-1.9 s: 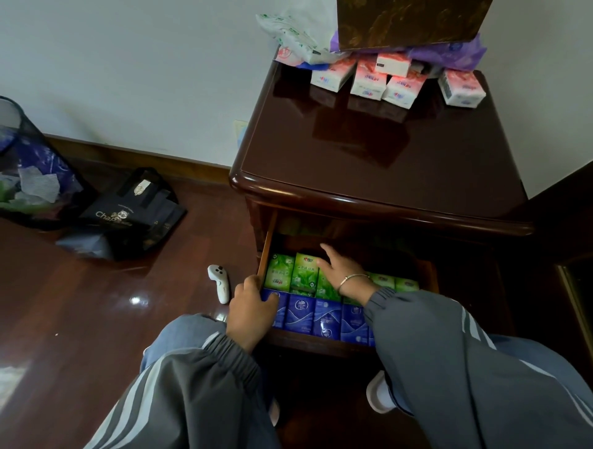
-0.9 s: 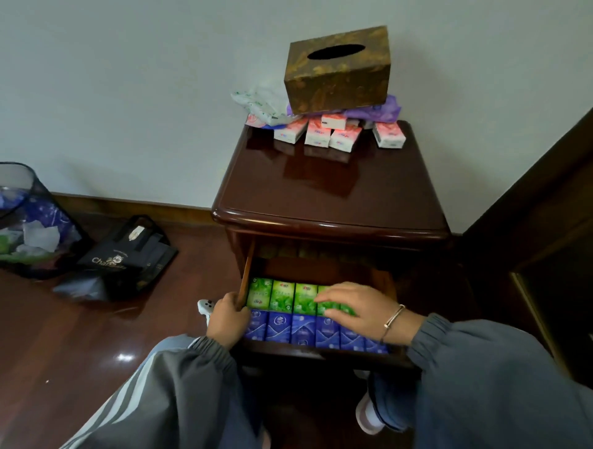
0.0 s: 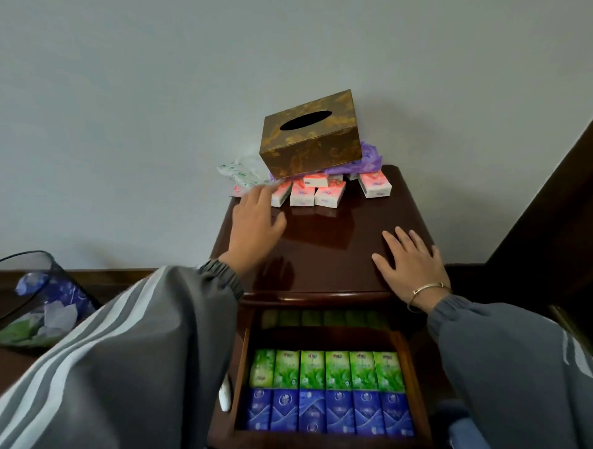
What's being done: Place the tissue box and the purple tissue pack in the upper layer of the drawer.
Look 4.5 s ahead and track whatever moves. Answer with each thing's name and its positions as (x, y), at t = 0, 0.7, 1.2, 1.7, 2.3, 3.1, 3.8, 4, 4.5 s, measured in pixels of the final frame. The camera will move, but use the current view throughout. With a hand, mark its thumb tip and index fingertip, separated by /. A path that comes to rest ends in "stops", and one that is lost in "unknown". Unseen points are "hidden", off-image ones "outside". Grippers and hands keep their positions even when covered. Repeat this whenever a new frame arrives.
brown and gold tissue box: (310, 135) (314, 117) (149, 159) (120, 219) (144, 217) (144, 313) (199, 411) (215, 410) (228, 400)
purple soft tissue pack: (310, 173) (310, 173) (310, 173) (310, 173) (305, 154) (390, 347) (371, 382) stops
left hand: (281, 210)/(274, 187) (317, 144)/(314, 110) (174, 192)/(152, 152) (148, 243)/(123, 210) (167, 241)/(146, 212) (154, 348)/(136, 296) outside/(209, 389) outside/(228, 394) (235, 444)/(235, 376)
right hand: (376, 254)/(386, 231) (376, 255)/(385, 231) (386, 253)/(391, 238) (315, 186)/(319, 178) (313, 157)/(310, 158) (427, 357)/(433, 364) (348, 393)/(363, 396) (390, 400)/(407, 377) (408, 405)/(402, 408)

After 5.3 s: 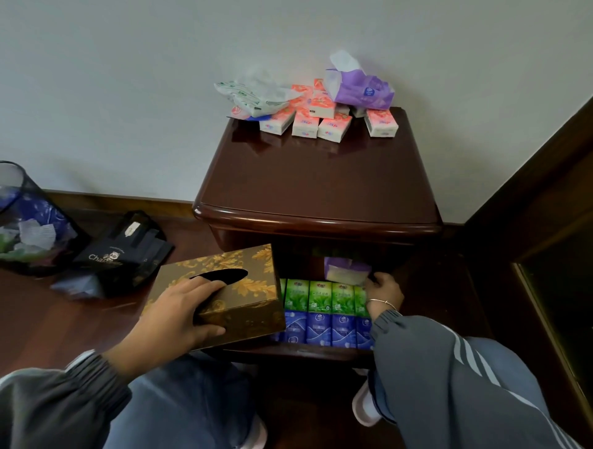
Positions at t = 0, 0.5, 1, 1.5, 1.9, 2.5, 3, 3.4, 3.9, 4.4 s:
brown and gold tissue box: (221, 296) (232, 303) (256, 301) (274, 302) (296, 293) (280, 289) (283, 282) (280, 280) (281, 279) (285, 277)
lower wooden drawer: (313, 313) (312, 310) (309, 323) (308, 331) stops
left hand: (227, 328)/(227, 279) (241, 332)/(244, 283) (265, 327)/(269, 284) (277, 333)/(284, 290) (294, 312)/(293, 268) (244, 290)/(225, 279) (240, 293)/(238, 278) (236, 303)/(239, 271) (242, 302)/(236, 269) (243, 299)/(239, 263)
right hand: (368, 280)/(373, 275) (322, 341)/(329, 348) (326, 367)/(339, 384) (331, 299)/(328, 315) (334, 290)/(336, 301) (315, 279)/(321, 297) (327, 265)/(328, 284) (329, 265)/(325, 289) (323, 267)/(319, 279) (320, 274)/(319, 269)

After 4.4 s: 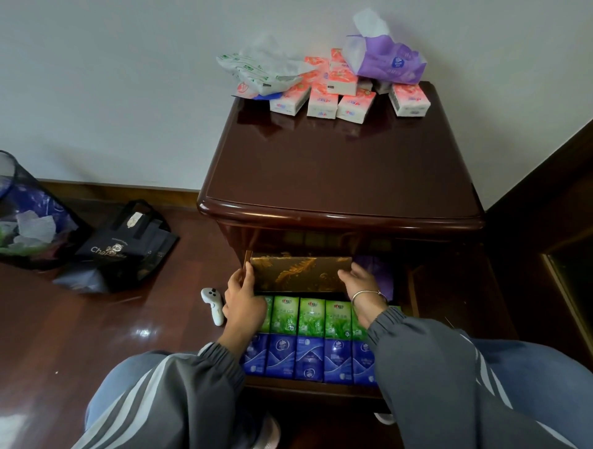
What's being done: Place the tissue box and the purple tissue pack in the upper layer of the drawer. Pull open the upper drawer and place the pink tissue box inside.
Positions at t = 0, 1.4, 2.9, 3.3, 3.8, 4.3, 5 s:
white and green tissue pack: (263, 69) (263, 69) (263, 69) (263, 69) (263, 69) (263, 69) (275, 59)
upper wooden drawer: (335, 241) (335, 241) (333, 263) (329, 287) (325, 290) stops
left hand: (255, 301)/(250, 260) (249, 298)/(233, 268) (316, 333)/(302, 309) (298, 374)/(276, 392) (279, 227)/(283, 213) (257, 90)/(235, 93) (247, 91)/(241, 86)
right hand: (339, 272)/(337, 266) (353, 294)/(361, 278) (384, 343)/(389, 311) (416, 410)/(414, 421) (451, 192)/(464, 167) (362, 167)/(386, 144) (361, 168)/(385, 145)

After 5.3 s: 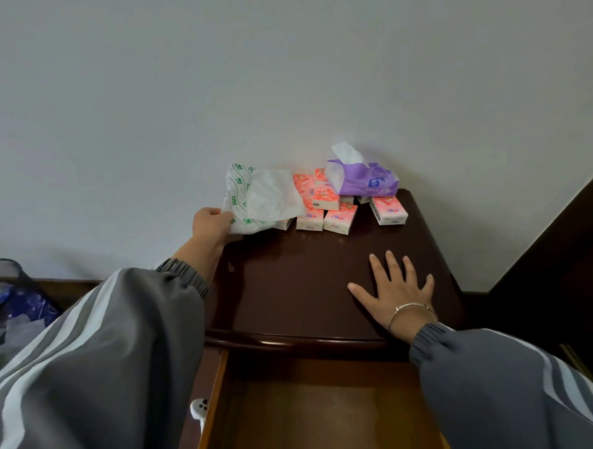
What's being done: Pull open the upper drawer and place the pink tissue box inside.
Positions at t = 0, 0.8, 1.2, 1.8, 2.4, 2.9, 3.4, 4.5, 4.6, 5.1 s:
purple tissue pack with tissue sticking out: (362, 179) (362, 179) (362, 179) (362, 179) (362, 179) (362, 179) (362, 179) (403, 305) (416, 401) outside
white and green tissue pack: (259, 198) (284, 313) (284, 313) (284, 313) (284, 313) (284, 313) (283, 301) (295, 325) (302, 362) outside
blue and pink wet wipes pack: (248, 212) (248, 212) (257, 205) (244, 205) (268, 293) (270, 301) (265, 290) (253, 302) (251, 338) outside
left hand: (232, 219)/(229, 215) (236, 267)/(228, 257) (254, 201)/(228, 206) (238, 216)/(231, 218) (246, 294)/(250, 291) (275, 292)/(253, 292) (266, 278)/(245, 279) (254, 290)/(238, 288) (253, 331)/(248, 328) outside/(239, 445)
right hand: (350, 282)/(372, 254) (351, 281)/(373, 253) (351, 282)/(373, 253) (352, 282)/(373, 253) (351, 279)/(372, 254) (351, 281)/(373, 255) (362, 220)/(370, 206) (445, 353)/(443, 319) outside/(462, 411) outside

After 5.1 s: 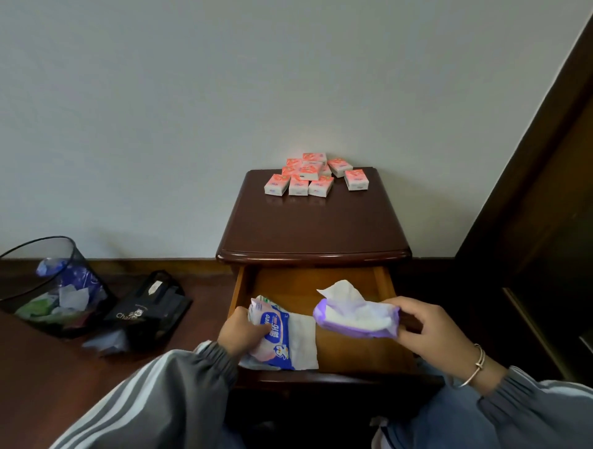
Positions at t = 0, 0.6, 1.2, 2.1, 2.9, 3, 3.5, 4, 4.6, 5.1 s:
purple tissue pack with tissue sticking out: (357, 317) (369, 325) (355, 321) (274, 325) (267, 333) (268, 328) stops
white and green tissue pack: (296, 339) (304, 329) (293, 313) (301, 323) stops
blue and pink wet wipes pack: (270, 338) (276, 317) (268, 331) hidden hidden hidden hidden hidden hidden hidden
pink pocket tissue pack: (277, 184) (277, 184) (277, 184) (277, 184) (277, 184) (277, 184) (277, 184) (277, 184) (266, 206) (270, 215)
pink pocket tissue pack: (321, 187) (321, 187) (321, 187) (321, 187) (321, 187) (321, 187) (321, 187) (321, 187) (321, 213) (316, 217)
pink pocket tissue pack: (309, 171) (309, 171) (309, 171) (309, 171) (309, 171) (309, 171) (309, 171) (317, 170) (312, 194) (307, 199)
pink pocket tissue pack: (289, 172) (289, 172) (289, 172) (289, 172) (289, 172) (289, 172) (289, 172) (289, 172) (289, 191) (285, 197)
left hand: (270, 324)/(253, 317) (296, 355)/(306, 332) (293, 320)/(291, 324) (256, 318)/(246, 310) (282, 325)/(278, 303) (278, 314)/(281, 292) (301, 203)/(299, 176) (331, 183)/(322, 165) (327, 213)/(322, 190) (286, 198)/(267, 176)
right hand: (381, 327)/(373, 306) (402, 335)/(387, 312) (390, 334)/(371, 320) (398, 329)/(399, 295) (391, 321)/(396, 294) (390, 294)/(394, 273) (342, 218)/(355, 204) (343, 219)/(354, 203) (348, 217)/(354, 203) (349, 217)/(355, 203)

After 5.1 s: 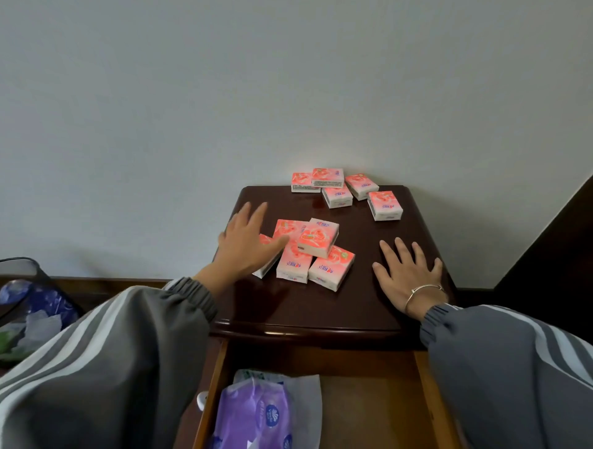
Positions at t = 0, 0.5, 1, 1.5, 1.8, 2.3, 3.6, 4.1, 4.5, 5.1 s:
pink pocket tissue pack: (266, 258) (254, 235) (328, 225) (237, 242) (239, 266) (241, 266) (265, 343) (361, 439) outside outside
pink pocket tissue pack: (295, 263) (295, 263) (295, 263) (295, 263) (295, 263) (295, 263) (374, 369) hidden hidden hidden
pink pocket tissue pack: (332, 268) (332, 268) (332, 268) (332, 268) (332, 268) (301, 244) (395, 363) outside outside outside
pink pocket tissue pack: (318, 237) (318, 237) (327, 247) (247, 254) hidden hidden (284, 361) (321, 445) outside hidden
left hand: (289, 236)/(263, 202) (270, 230)/(254, 247) (335, 244)/(301, 218) (252, 256)/(222, 247) (252, 286)/(222, 267) (253, 285)/(223, 265) (287, 375)/(261, 334) outside/(336, 415) (357, 439)/(358, 397) outside
right hand: (376, 261)/(383, 240) (376, 261)/(383, 239) (375, 261)/(383, 239) (375, 262)/(382, 241) (361, 251)/(375, 233) (294, 265)/(303, 225) (378, 383)/(383, 330) outside/(402, 435) outside/(400, 428) outside

